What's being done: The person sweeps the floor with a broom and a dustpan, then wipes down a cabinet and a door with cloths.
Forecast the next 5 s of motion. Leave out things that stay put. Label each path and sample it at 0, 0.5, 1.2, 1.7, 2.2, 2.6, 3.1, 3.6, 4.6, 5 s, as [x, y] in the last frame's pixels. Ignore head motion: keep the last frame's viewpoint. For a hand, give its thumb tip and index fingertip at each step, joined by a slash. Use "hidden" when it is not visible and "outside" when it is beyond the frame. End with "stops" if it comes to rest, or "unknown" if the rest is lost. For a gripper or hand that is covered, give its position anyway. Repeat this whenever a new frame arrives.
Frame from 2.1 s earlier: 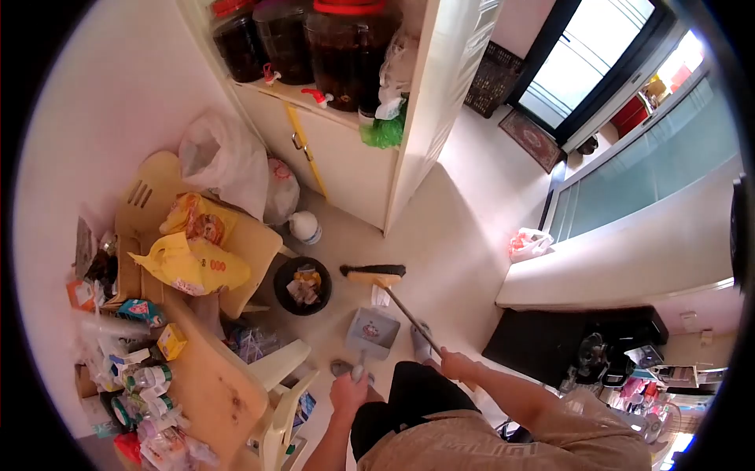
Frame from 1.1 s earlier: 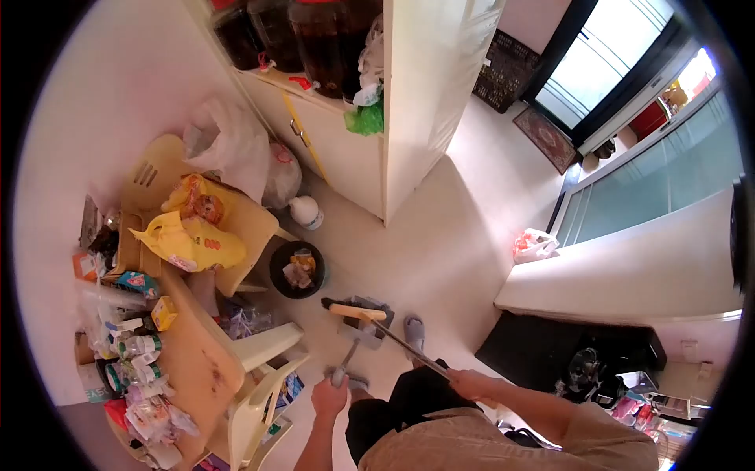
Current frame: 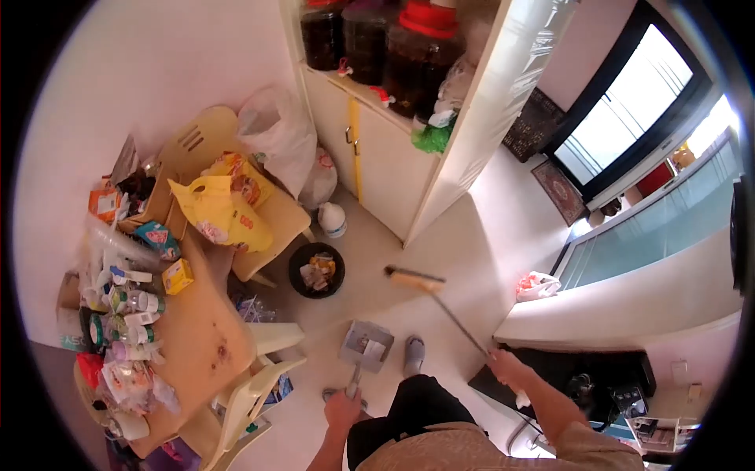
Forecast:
broom with orange head: [418, 283] [382, 311] [321, 327] [291, 356] [331, 354] [325, 339] [316, 385] [346, 322] [329, 373] [354, 353]
gray long-handled dustpan: [367, 345] [355, 347] [337, 386] [323, 404] [320, 420] [323, 410] [324, 412] [326, 413] [335, 416] [344, 382]
left hand: [360, 391]/[348, 396] [357, 389]/[348, 395] [355, 440]/[354, 447] [341, 462]/[343, 468] [340, 467]/outside [331, 454]/[331, 460] [333, 451]/[333, 457] [336, 455]/[336, 461] [335, 459]/[338, 466] [349, 441]/[343, 443]
right hand: [484, 371]/[488, 366] [444, 388]/[444, 389] [418, 384]/[406, 365] [402, 389]/[387, 374] [454, 359]/[436, 347] [413, 399]/[409, 382] [442, 409]/[435, 397] [425, 392]/[419, 378] [426, 410]/[418, 396] [471, 394]/[469, 386]

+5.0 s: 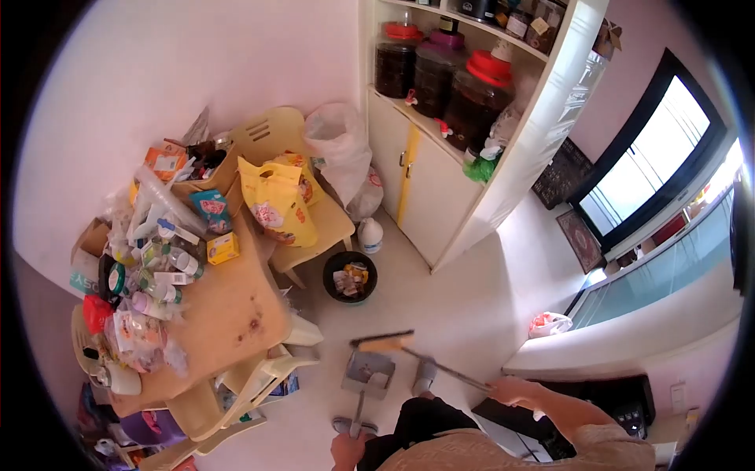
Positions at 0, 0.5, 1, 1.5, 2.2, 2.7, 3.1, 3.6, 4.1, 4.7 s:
broom with orange head: [385, 345] [416, 301] [420, 293] [426, 296] [401, 307] [395, 311] [390, 315] [390, 319] [412, 325] [410, 295]
gray long-handled dustpan: [368, 373] [402, 330] [389, 330] [386, 279] [350, 264] [347, 253] [338, 262] [340, 264] [359, 273] [352, 326]
left hand: [361, 431]/[354, 434] [390, 375]/[380, 382] [376, 378]/[363, 384] [291, 389]/[292, 403] [308, 413]/[318, 414] [308, 423]/[313, 422] [314, 423]/[318, 417] [296, 422]/[309, 419] [263, 425]/[277, 426] [346, 369]/[332, 365]
right hand: [488, 394]/[485, 388] [466, 379]/[467, 369] [498, 390]/[493, 396] [485, 362]/[485, 370] [475, 365]/[476, 371] [471, 367]/[471, 372] [468, 368]/[470, 373] [460, 368]/[460, 371] [452, 363]/[452, 368] [489, 392]/[485, 395]

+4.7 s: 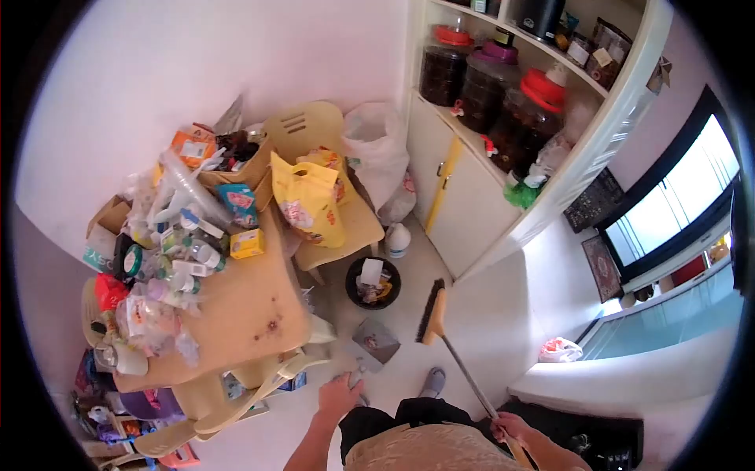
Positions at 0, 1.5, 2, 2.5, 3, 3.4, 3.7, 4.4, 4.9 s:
broom with orange head: [435, 316] [424, 307] [408, 266] [393, 233] [402, 255] [408, 264] [380, 278] stops
gray long-handled dustpan: [375, 344] [412, 338] [417, 314] [410, 281] [413, 276] [418, 282] stops
left hand: [363, 384]/[349, 376] [447, 345]/[435, 337] [431, 278]/[424, 281] [421, 228]/[414, 233] [403, 253]/[388, 232] [359, 393]/[350, 392] [359, 454]/[360, 457] [272, 465]/[277, 465] outside
right hand: [496, 418]/[492, 420] [448, 337]/[451, 342] [425, 258]/[426, 265] [427, 230]/[426, 239] [441, 256]/[450, 249] [429, 236]/[437, 226] [331, 362]/[321, 367] outside outside

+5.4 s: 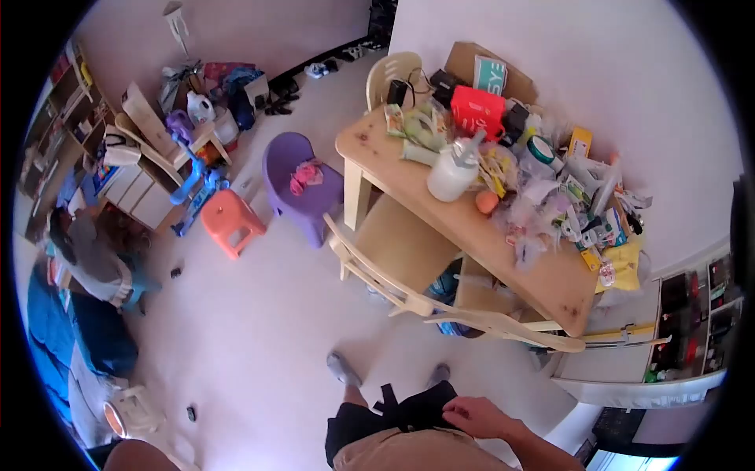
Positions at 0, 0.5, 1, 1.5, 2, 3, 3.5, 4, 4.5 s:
small purple plastic chair: [302, 184] [302, 184] [302, 184] [302, 184] [302, 184] [302, 184] [302, 184] [298, 177] [308, 212]
bright pink cloth: [304, 178] [304, 178] [304, 178] [304, 178] [304, 178] [296, 195] [248, 188] [257, 160] [293, 193]
pale pink cloth: [314, 174] [314, 174] [314, 174] [314, 174] [314, 174] [308, 189] [250, 186] [274, 186] [301, 186]
right hand: [435, 421]/[438, 415] [413, 373]/[417, 371] [352, 242]/[355, 238] [338, 165]/[343, 163] [360, 143]/[372, 133] [355, 145]/[373, 139] stops

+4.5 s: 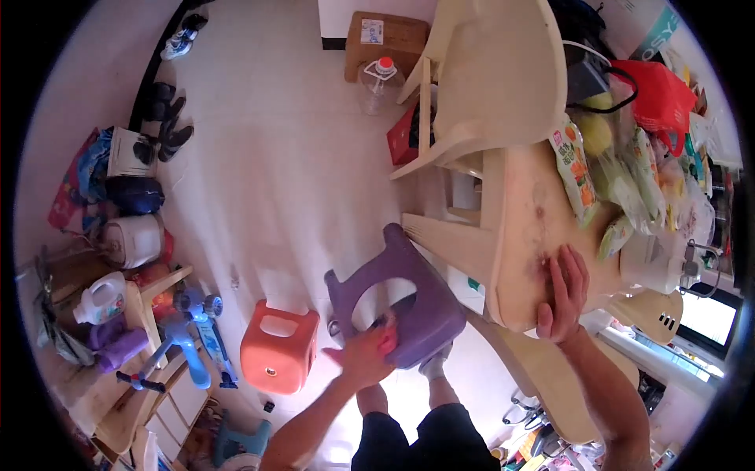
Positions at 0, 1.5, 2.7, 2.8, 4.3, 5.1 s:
small purple plastic chair: [395, 309] [389, 283] [389, 283] [389, 283] hidden hidden
bright pink cloth: [385, 338] outside [556, 443] [545, 446] [670, 348] [681, 309]
pale pink cloth: [388, 323] [521, 468] hidden hidden [678, 342] [688, 304]
left hand: [388, 356]/[384, 331] outside/[522, 465] unknown
right hand: [546, 303]/[557, 259] [517, 470]/[512, 465] [575, 439]/[574, 438] [563, 440]/[562, 441] [679, 344]/[679, 340] [688, 311]/[687, 308]

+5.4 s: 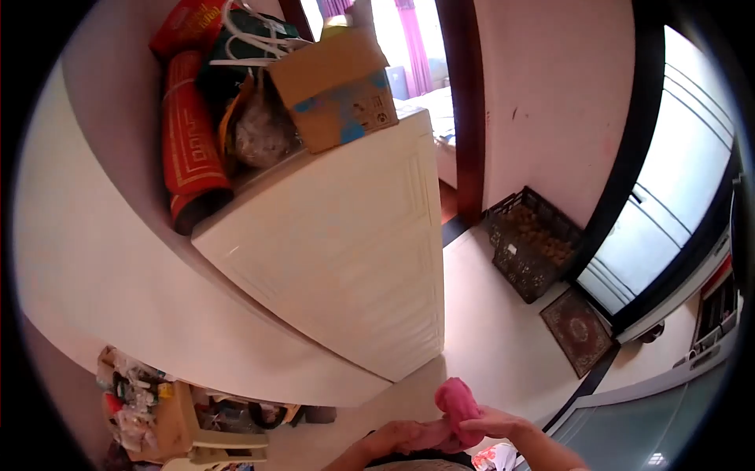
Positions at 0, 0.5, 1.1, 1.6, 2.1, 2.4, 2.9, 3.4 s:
bright pink cloth: [459, 411] [467, 286] [415, 178] [432, 200] [416, 190] [412, 298] [404, 313] [435, 227]
pale pink cloth: [425, 436] [240, 319] [288, 241] [276, 250] [239, 275] [357, 316] [352, 330] [306, 250]
left hand: [416, 428]/[425, 429] [282, 330]/[275, 318] [304, 235]/[283, 236] [285, 255]/[272, 245] [242, 281]/[227, 272] [358, 327]/[361, 320] [349, 336]/[341, 329] [324, 261]/[296, 239]
right hand: [460, 418]/[446, 418] [455, 297]/[466, 277] [395, 182]/[401, 156] [408, 199]/[411, 179] [400, 179]/[402, 159] [400, 313]/[395, 307] [396, 313]/[393, 309] [415, 229]/[423, 222]

